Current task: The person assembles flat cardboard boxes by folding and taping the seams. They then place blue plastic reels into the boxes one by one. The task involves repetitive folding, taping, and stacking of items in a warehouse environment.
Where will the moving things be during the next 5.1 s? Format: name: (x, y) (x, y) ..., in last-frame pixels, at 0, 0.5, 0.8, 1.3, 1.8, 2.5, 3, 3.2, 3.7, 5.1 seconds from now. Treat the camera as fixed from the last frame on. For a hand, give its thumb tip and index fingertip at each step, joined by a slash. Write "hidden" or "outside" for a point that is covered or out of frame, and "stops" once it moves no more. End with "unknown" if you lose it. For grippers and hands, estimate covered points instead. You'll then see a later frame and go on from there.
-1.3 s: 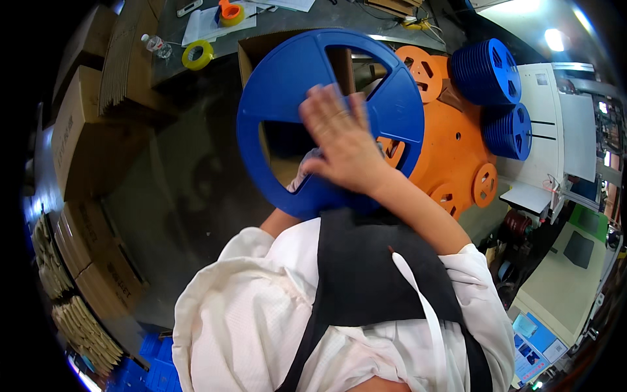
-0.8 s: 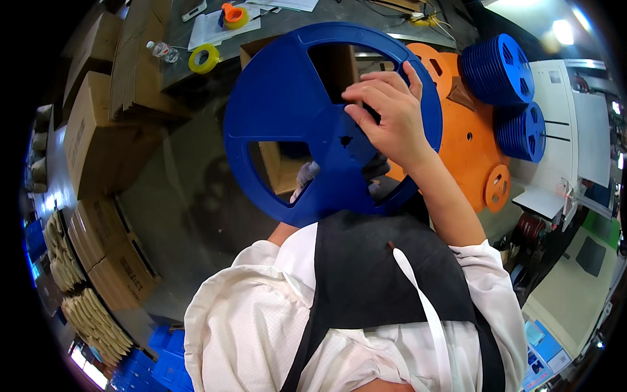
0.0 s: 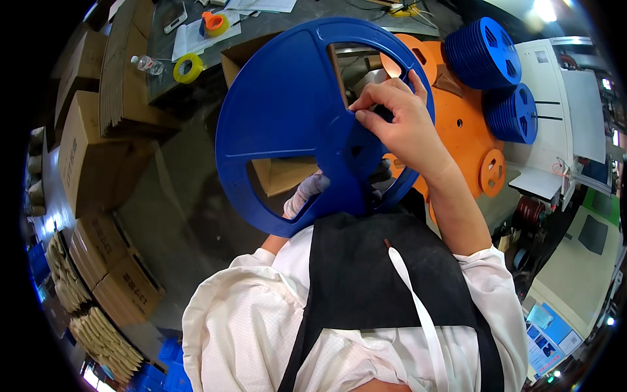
blue plastic reel: (328, 129) (326, 128) (325, 128) hidden hidden (258, 132) (303, 112) (303, 112) (303, 112) hidden
stack of blue plastic reels: (485, 54) (485, 54) (485, 54) (485, 54) (485, 54) (485, 54) (485, 54) (485, 54) (489, 57) (389, 128)
blue plastic reel: (501, 52) (501, 52) (501, 52) (501, 52) (501, 52) (501, 52) (501, 52) (501, 52) (499, 54) (389, 115)
right hand: (360, 114)/(358, 114) (357, 112)/(356, 113) (344, 115)/(354, 112) (321, 110)/(333, 71) (314, 177)/(300, 130) (401, 155)/(404, 141) (411, 175)/(411, 169) (427, 156)/(427, 153) (468, 35)/(483, 38) (481, 143)/(464, 139)

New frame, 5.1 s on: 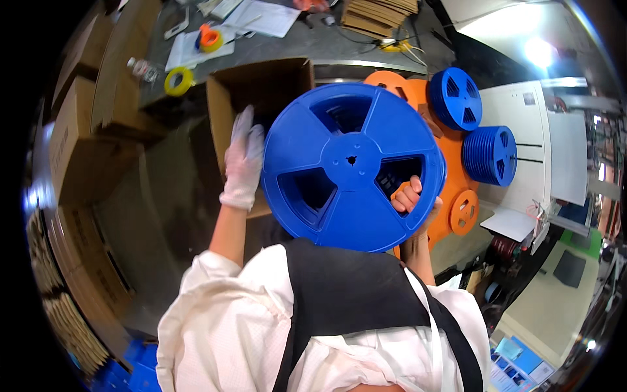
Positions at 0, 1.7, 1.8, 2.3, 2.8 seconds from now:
stack of blue plastic reels: (353, 171) (378, 199) (374, 197) stops
blue plastic reel: (352, 161) (284, 150) (249, 144) (227, 152) (266, 156)
left hand: (259, 129)/(249, 110) (247, 211)/(249, 199) (224, 200)/(226, 188) (207, 199)/(209, 189) (250, 173)/(231, 158)
right hand: (438, 195)/(421, 190) (432, 221)/(408, 204) (432, 226)/(411, 210) (427, 227)/(408, 214) (426, 234)/(407, 221)

